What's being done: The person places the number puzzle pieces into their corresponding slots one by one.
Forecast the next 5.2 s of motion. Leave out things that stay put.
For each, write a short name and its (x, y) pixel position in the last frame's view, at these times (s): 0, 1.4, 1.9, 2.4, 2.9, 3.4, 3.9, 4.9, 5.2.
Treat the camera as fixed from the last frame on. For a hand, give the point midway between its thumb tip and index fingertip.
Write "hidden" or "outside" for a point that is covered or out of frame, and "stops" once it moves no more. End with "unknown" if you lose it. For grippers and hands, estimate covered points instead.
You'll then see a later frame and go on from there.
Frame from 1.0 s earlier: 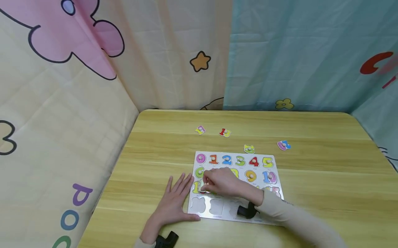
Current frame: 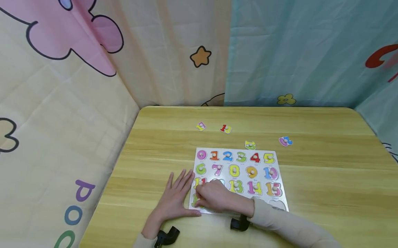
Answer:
yellow and purple number 17 puzzle piece: (201, 127) (201, 127) (200, 126) (202, 128) (217, 171) (220, 200) (216, 202) stops
right hand: (197, 205) (194, 187) (198, 125) (202, 128) (218, 173) (220, 203) (217, 204) (218, 204) (217, 193)

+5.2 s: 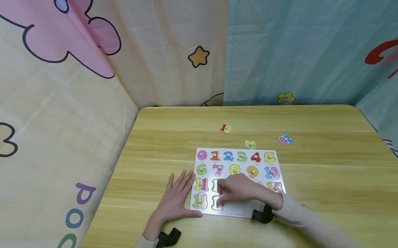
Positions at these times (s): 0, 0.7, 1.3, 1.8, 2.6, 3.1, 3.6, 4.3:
red and yellow number 18 puzzle piece: (226, 128) (225, 128) (227, 131) (237, 186) (236, 204) stops
right hand: (218, 194) (225, 129) (227, 133) (238, 187) (236, 208) (236, 207) (236, 208) (252, 150)

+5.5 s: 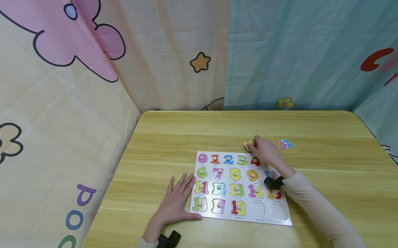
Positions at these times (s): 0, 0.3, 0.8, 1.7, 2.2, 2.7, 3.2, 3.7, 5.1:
yellow and green number 19 puzzle piece: (249, 145) (251, 151) (255, 191) (256, 209) stops
blue and pink number 20 puzzle piece: (285, 144) (285, 144) (285, 144) (285, 144) (285, 144) (285, 144) (285, 144) (284, 143) (274, 175)
right hand: (250, 148) (252, 155) (256, 193) (256, 212) (256, 213) (258, 210) (282, 152) (287, 146) (278, 178)

